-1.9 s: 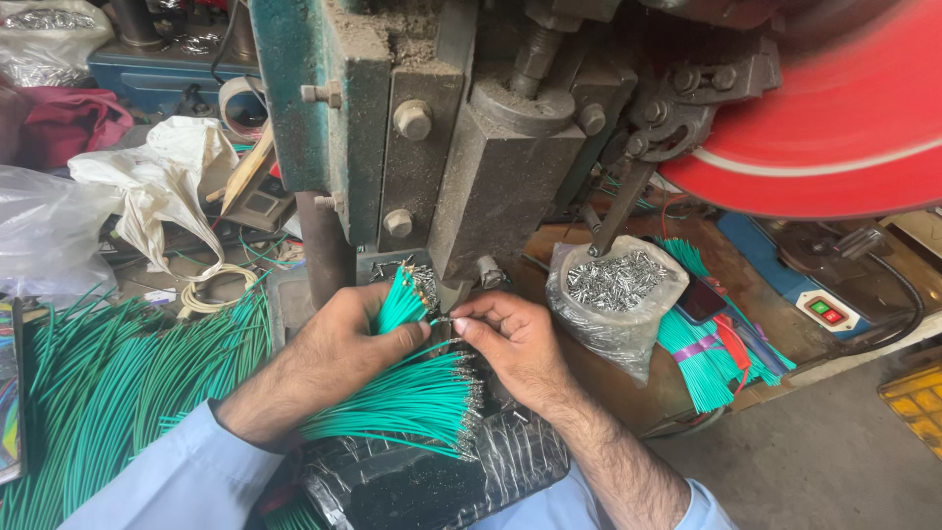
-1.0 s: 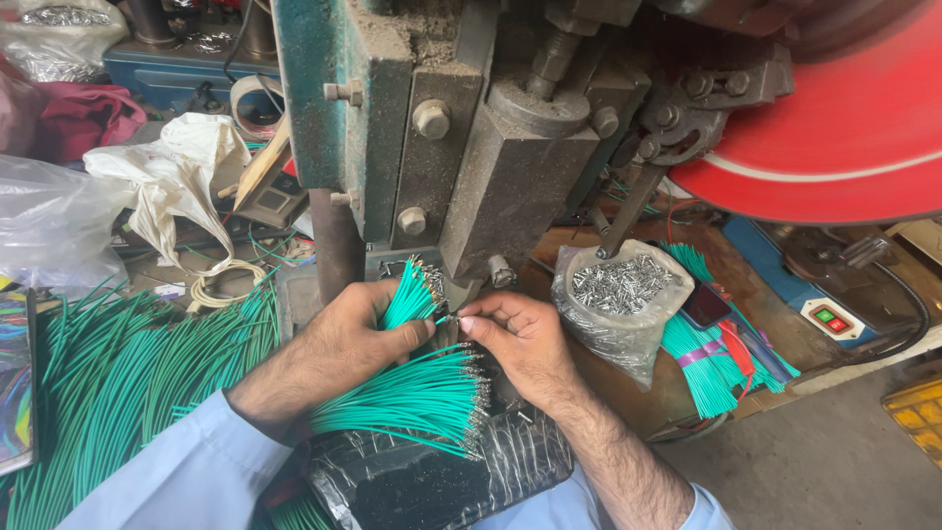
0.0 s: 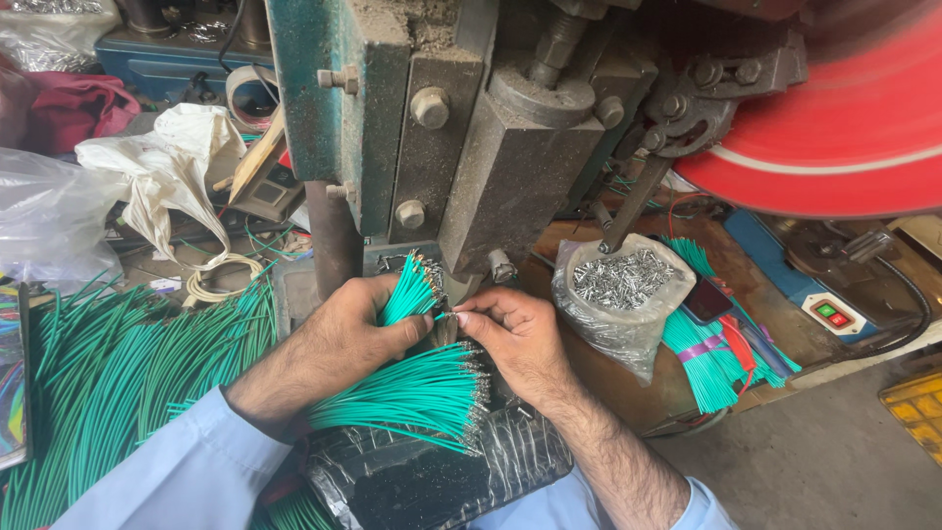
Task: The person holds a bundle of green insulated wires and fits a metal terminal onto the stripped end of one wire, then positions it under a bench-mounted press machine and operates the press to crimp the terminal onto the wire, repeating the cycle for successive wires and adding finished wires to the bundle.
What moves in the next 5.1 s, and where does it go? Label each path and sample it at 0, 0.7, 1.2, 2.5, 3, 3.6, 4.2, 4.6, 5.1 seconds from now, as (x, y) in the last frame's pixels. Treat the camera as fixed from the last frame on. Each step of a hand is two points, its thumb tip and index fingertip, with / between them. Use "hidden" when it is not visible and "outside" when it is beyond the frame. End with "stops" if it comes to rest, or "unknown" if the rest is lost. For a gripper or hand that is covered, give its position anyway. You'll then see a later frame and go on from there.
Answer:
small metal terminal: (452, 314) (452, 312) (455, 314) (455, 316) (466, 332) hidden hidden hidden hidden
small metal terminal: hidden hidden hidden hidden hidden (527, 386) (530, 388) (528, 372) (462, 316)
left hand: (424, 327)/(433, 318) (427, 328)/(435, 324) (428, 331)/(435, 320) (430, 327)/(426, 331) (439, 333)/(434, 330) (433, 331)/(428, 332) (439, 347)/(436, 328) (437, 340)/(441, 331) (424, 322)/(428, 324)
right hand: (464, 318)/(458, 309) (464, 318)/(458, 309) (467, 320)/(461, 310) (467, 319)/(462, 312) (493, 339)/(483, 326) (533, 398)/(529, 382) (535, 391)/(535, 381) (535, 369)/(530, 367) (481, 322)/(474, 307)

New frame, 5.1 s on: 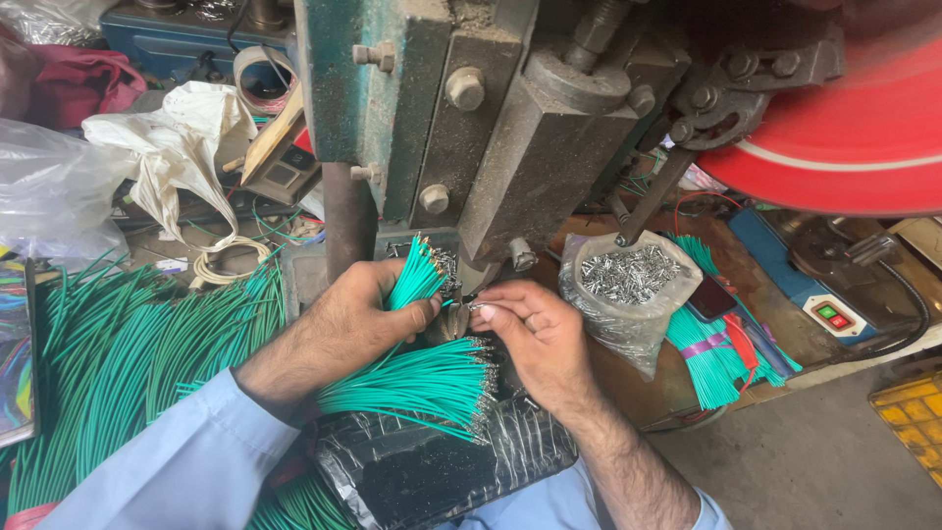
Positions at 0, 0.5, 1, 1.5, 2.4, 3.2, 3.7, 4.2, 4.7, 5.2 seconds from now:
small metal terminal: hidden hidden hidden hidden (524, 390) (483, 301) (461, 303) (464, 308) (476, 313) (480, 317)
right hand: (489, 312)/(482, 298) (474, 307)/(469, 301) (474, 307)/(466, 301) (474, 307)/(467, 299) (532, 397)/(532, 389) (505, 307)/(495, 295) (474, 310)/(467, 301) (473, 308)/(466, 303) (528, 383)/(516, 371) (517, 325)/(509, 314)

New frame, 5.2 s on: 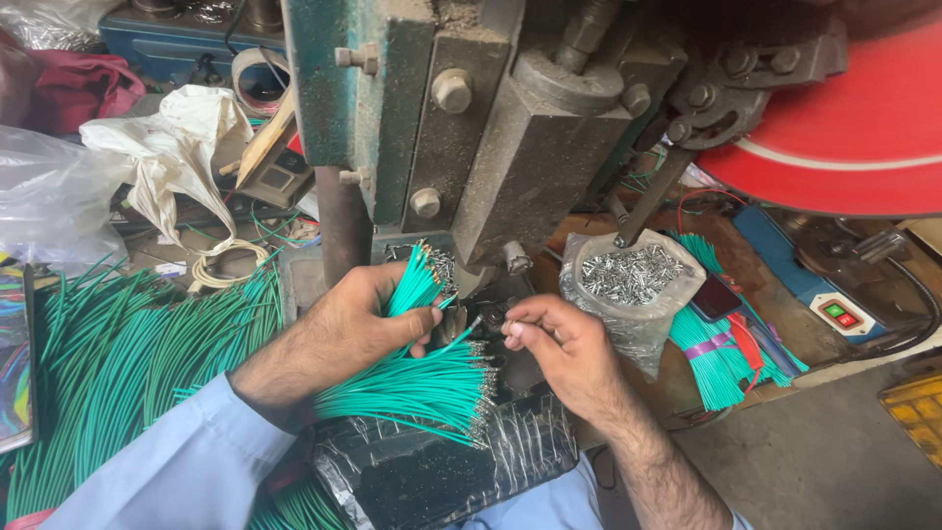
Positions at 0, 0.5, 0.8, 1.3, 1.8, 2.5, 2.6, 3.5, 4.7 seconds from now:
bundle of green wires: (405, 375) (403, 377) (404, 377) (404, 375) (404, 376) (405, 420) (409, 415) (399, 393) (398, 392)
small metal terminal: (503, 328) (460, 305) (462, 305) (484, 326) hidden hidden hidden hidden hidden
left hand: (434, 320)/(431, 325) (428, 316)/(440, 317) (425, 322)/(434, 323) (447, 333)/(446, 321) (445, 329)/(443, 319) (451, 405)/(462, 371) (446, 391)/(456, 365) (441, 327)/(440, 332) (416, 326)/(431, 323)
right hand: (517, 327)/(508, 316) (474, 309)/(469, 303) (474, 310)/(468, 304) (505, 334)/(494, 326) (629, 286)/(623, 273) (537, 384)/(532, 378) (534, 385)/(531, 377) (486, 314)/(477, 299) (473, 312)/(468, 304)

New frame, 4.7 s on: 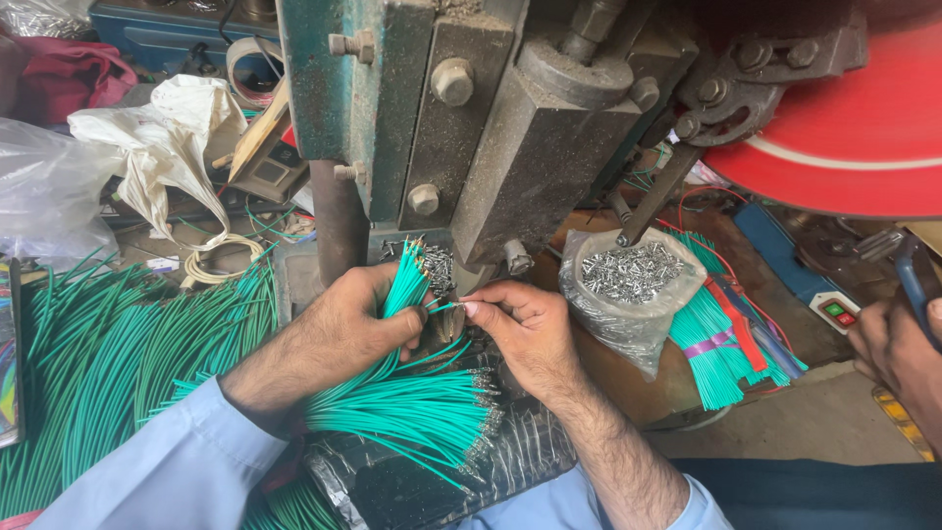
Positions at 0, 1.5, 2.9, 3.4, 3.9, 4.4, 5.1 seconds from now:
small metal terminal: (461, 303) (459, 306) (461, 305) (469, 303) (470, 297) (477, 290) hidden
left hand: (414, 324)/(429, 322) (417, 331)/(438, 318) (425, 327)/(439, 321) (426, 325)/(437, 320) (431, 325)/(437, 325) (433, 334)/(432, 339) (439, 348)/(446, 344)
right hand: (472, 310)/(467, 301) (474, 316)/(466, 301) (474, 317)/(468, 302) (479, 306)/(473, 299) (494, 326)/(487, 319) (494, 347)/(490, 332) (465, 356)/(465, 339)

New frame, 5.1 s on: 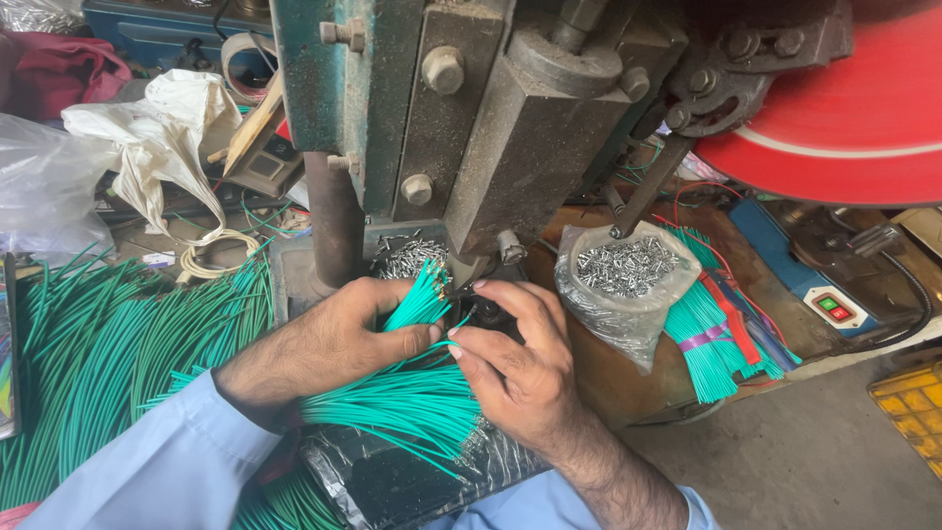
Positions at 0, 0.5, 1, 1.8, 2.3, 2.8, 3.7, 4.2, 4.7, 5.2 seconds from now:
left hand: (435, 341)/(442, 337) (440, 345)/(447, 339) (434, 332)/(437, 329) (441, 338)/(447, 301) (439, 337)/(445, 317) (441, 337)/(446, 319) (438, 344)/(449, 318) (440, 345)/(452, 318) (441, 347)/(450, 323) (440, 349)/(454, 316)
right hand: (460, 349)/(460, 331) (472, 341)/(470, 327) (537, 358)/(531, 349) (536, 370)/(532, 361) (533, 363)/(527, 353) stops

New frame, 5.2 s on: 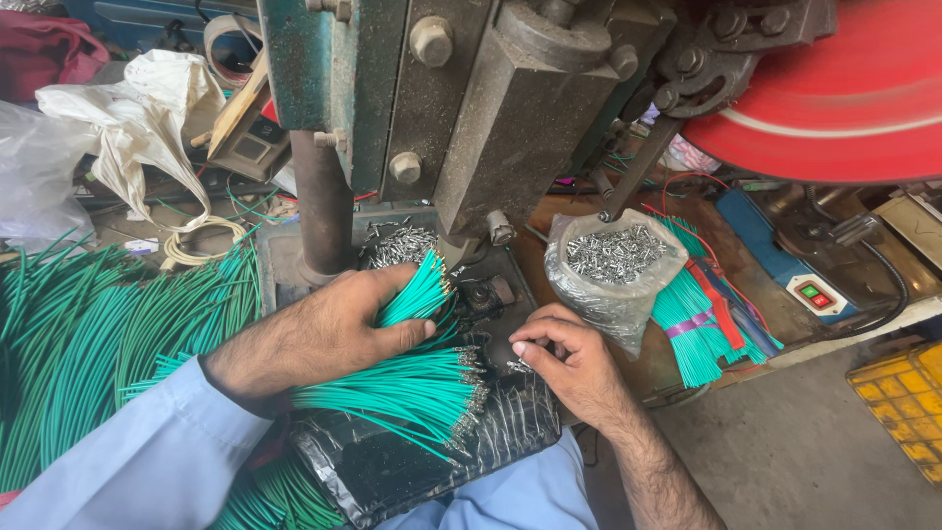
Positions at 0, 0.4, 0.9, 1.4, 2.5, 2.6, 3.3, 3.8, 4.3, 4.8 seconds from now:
small metal terminal: hidden hidden hidden hidden (517, 366) (514, 362) (499, 299) (452, 283) (450, 286) (452, 290)
left hand: (430, 333)/(444, 302) (429, 335)/(440, 304) (431, 334)/(446, 303) (431, 333)/(450, 295) (427, 319)/(423, 320) (425, 312)/(420, 316) (423, 307)/(425, 306) (415, 291)/(419, 295) (410, 298)/(419, 299) (416, 303)/(409, 311)
right hand: (518, 350)/(514, 341) (519, 350)/(514, 340) (519, 350)/(514, 340) (520, 351)/(516, 342) (530, 363)/(525, 351) (528, 367)/(524, 355) (511, 308)/(503, 290) (465, 285)/(460, 281) (460, 289)/(454, 284) (497, 330)/(488, 319)

